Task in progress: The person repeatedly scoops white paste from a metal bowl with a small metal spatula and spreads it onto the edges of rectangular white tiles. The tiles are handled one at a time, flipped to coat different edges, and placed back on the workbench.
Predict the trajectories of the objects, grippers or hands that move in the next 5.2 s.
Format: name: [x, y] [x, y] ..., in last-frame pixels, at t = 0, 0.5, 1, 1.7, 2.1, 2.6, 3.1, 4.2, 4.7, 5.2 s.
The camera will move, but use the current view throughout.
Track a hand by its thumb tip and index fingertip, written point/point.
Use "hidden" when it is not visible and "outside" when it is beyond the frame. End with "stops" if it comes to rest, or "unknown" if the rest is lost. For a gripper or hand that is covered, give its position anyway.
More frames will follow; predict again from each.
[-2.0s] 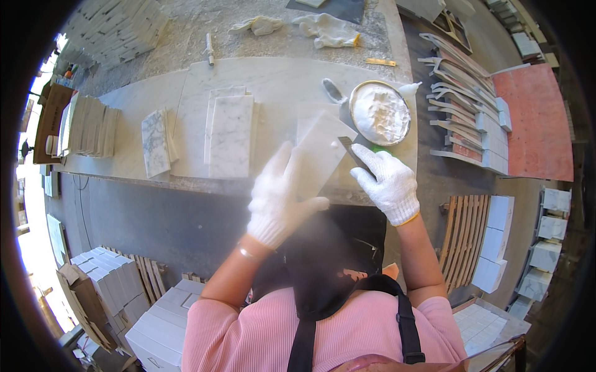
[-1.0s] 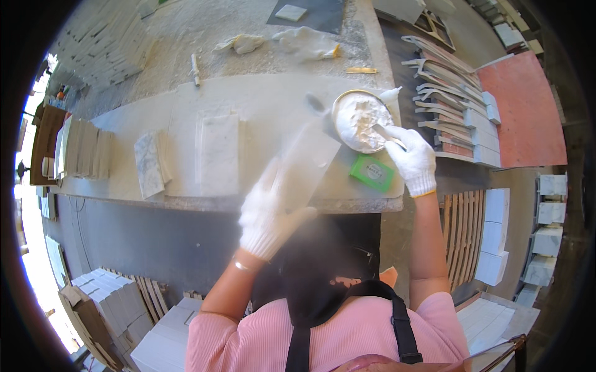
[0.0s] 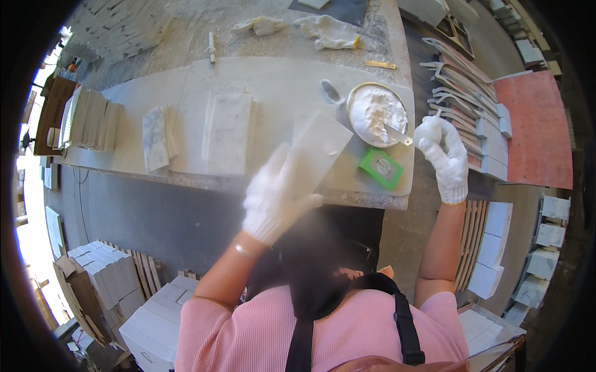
white rectangular marble tile: [315, 156] [314, 156] [314, 156] [314, 156] [315, 152] [310, 154] [307, 152] [355, 104] [313, 163] [305, 167]
small metal spatula: [399, 135] [399, 135] [399, 135] [399, 135] [399, 135] [399, 135] [399, 135] [405, 108] [361, 157] [338, 153]
white squeeze bottle with nozzle: [428, 133] [363, 163] [362, 162] [361, 161] [398, 148] [414, 105] stops
left hand: [316, 200]/[294, 148] [317, 199]/[295, 146] [319, 199]/[294, 146] [319, 200]/[295, 146] [306, 184]/[278, 144] [295, 175]/[289, 154] [288, 167]/[285, 157] [347, 124]/[336, 99] [292, 182]/[287, 163] [303, 201]/[273, 149]
right hand: [422, 141]/[425, 120] [362, 172]/[361, 159] [363, 169]/[361, 157] [360, 170]/[361, 153] [393, 153]/[395, 133] [409, 110]/[415, 101] [411, 130]/[414, 120] [406, 119]/[409, 102] [374, 171]/[373, 164] [349, 163]/[344, 145]

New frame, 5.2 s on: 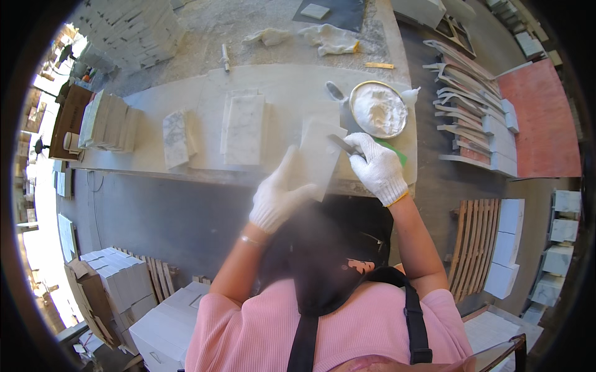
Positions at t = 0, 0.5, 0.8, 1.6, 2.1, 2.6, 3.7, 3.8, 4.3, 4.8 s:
small metal spatula: [345, 145] [337, 141] [339, 149] [335, 137] [328, 153] [332, 175] [327, 153] [332, 145] [353, 163] [389, 120]
left hand: [314, 191]/[285, 145] [325, 203]/[297, 145] [325, 202]/[299, 145] [322, 201]/[298, 146] [319, 200]/[296, 145] [317, 199]/[297, 152] [316, 205]/[317, 179] [315, 201]/[317, 181] [319, 196]/[327, 165] [341, 207]/[354, 183]
right hand: [355, 155]/[349, 138] [344, 151]/[338, 130] [347, 160]/[342, 142] [342, 150]/[336, 132] [337, 158]/[329, 143] [344, 181]/[329, 168] [336, 157]/[328, 141] [339, 153]/[332, 137] [362, 170]/[353, 154] [396, 125]/[395, 117]

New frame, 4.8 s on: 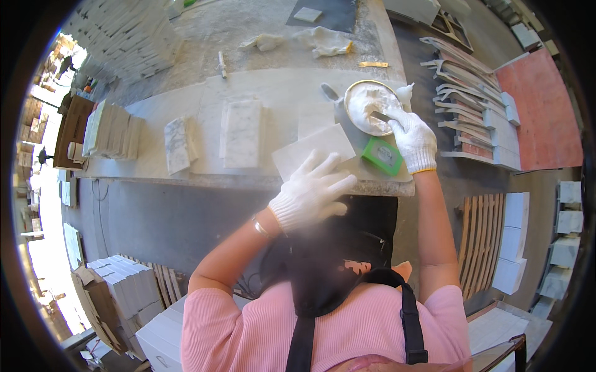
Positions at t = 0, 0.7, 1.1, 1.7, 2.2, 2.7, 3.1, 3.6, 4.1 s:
small translucent grey bottle: [330, 93] [330, 93] [330, 92] [329, 157] [331, 156] [329, 160] [331, 145] [332, 147] [333, 98]
left hand: [340, 206]/[351, 181] [311, 179]/[305, 138] [316, 184]/[307, 145] [313, 180]/[306, 146] stops
right hand: [392, 122]/[391, 115] [358, 106]/[362, 93] [328, 88]/[337, 85] [349, 166]/[332, 157] [348, 163]/[331, 154] [346, 168]/[331, 160] [347, 152]/[329, 142] [349, 156]/[333, 146] [341, 103]/[331, 98]

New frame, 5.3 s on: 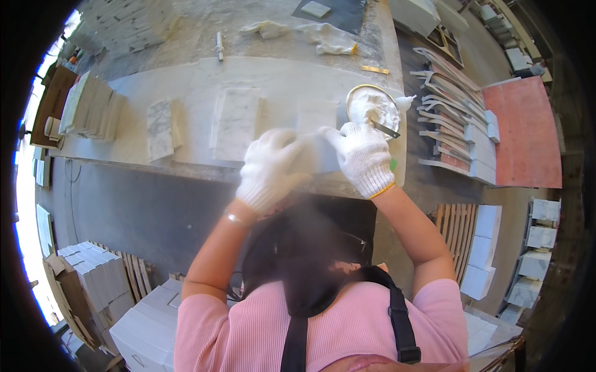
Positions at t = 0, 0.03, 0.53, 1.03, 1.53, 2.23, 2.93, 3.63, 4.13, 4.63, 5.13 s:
white rectangular marble tile: [312, 153] [311, 153] [313, 153] [314, 158] [321, 190] [307, 190] [317, 183] [319, 178] [317, 176] [234, 125] [241, 126]
small translucent grey bottle: [326, 133] [328, 135] [336, 92] [334, 84] [333, 76] stops
left hand: [304, 176]/[305, 144] [304, 176]/[305, 144] [303, 175]/[304, 144] [301, 175]/[287, 133] [302, 184]/[305, 160] [295, 200]/[289, 171] [285, 176]/[303, 167] [301, 181]/[307, 166] [300, 178]/[306, 164] [218, 120]/[220, 111] [259, 122]/[237, 85]
right hand: [343, 146]/[331, 136] [343, 146]/[331, 136] [345, 103]/[339, 92] [320, 148]/[321, 122] [309, 160]/[324, 123] [319, 215]/[316, 185] [336, 201]/[322, 194] [325, 209]/[357, 167] [347, 203]/[376, 169] [356, 199]/[375, 171] [335, 192]/[346, 166]

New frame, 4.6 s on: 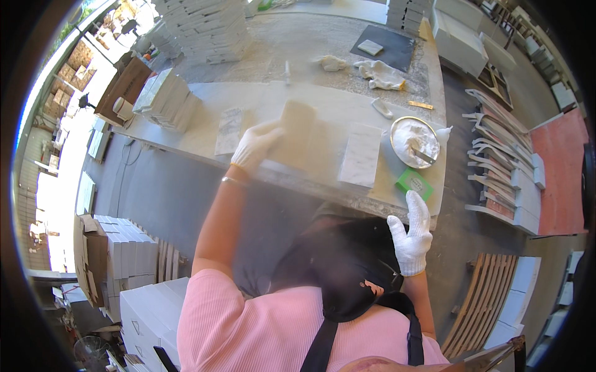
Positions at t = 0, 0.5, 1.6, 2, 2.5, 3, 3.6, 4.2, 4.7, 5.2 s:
white rectangular marble tile: [360, 155] [360, 155] [360, 155] [360, 155] [356, 168] [355, 169] [358, 180] [381, 199] [388, 204] [386, 198]
left hand: [281, 131]/[284, 125] [316, 140]/[300, 107] [342, 214]/[348, 192] [337, 195]/[338, 179] [323, 197]/[337, 193] [321, 191]/[340, 193] [345, 201]/[349, 196] [366, 201]/[370, 196] [370, 207]/[375, 201] [375, 204]/[376, 198]
right hand: [391, 218]/[411, 193] [373, 209]/[386, 187] [384, 201]/[388, 182] [375, 208]/[378, 186] [380, 207]/[371, 199] [378, 196]/[362, 200] [367, 220]/[361, 213] [370, 244]/[368, 235] [404, 209]/[397, 211] [379, 231]/[375, 223]

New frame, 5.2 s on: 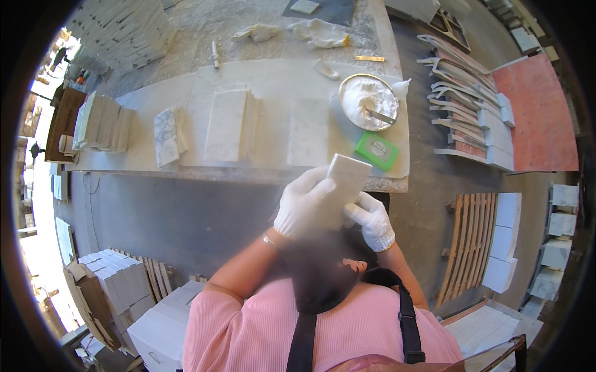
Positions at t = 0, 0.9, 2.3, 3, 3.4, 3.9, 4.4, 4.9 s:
white rectangular marble tile: [341, 193] [341, 195] [324, 190] [328, 195] [345, 197] [350, 195] [349, 155] [325, 132]
left hand: [334, 183]/[335, 174] [326, 181]/[331, 171] [304, 198]/[303, 180] [312, 205]/[318, 198] [305, 204]/[300, 180] [340, 197]/[341, 181] [347, 149]/[344, 145] [321, 129]/[320, 129]
right hand: [346, 206]/[340, 197] [349, 212]/[346, 200] [356, 204]/[353, 182] [355, 208]/[358, 184] [360, 201]/[365, 179] [361, 193]/[365, 174] [379, 126]/[383, 116] [405, 127]/[403, 114]

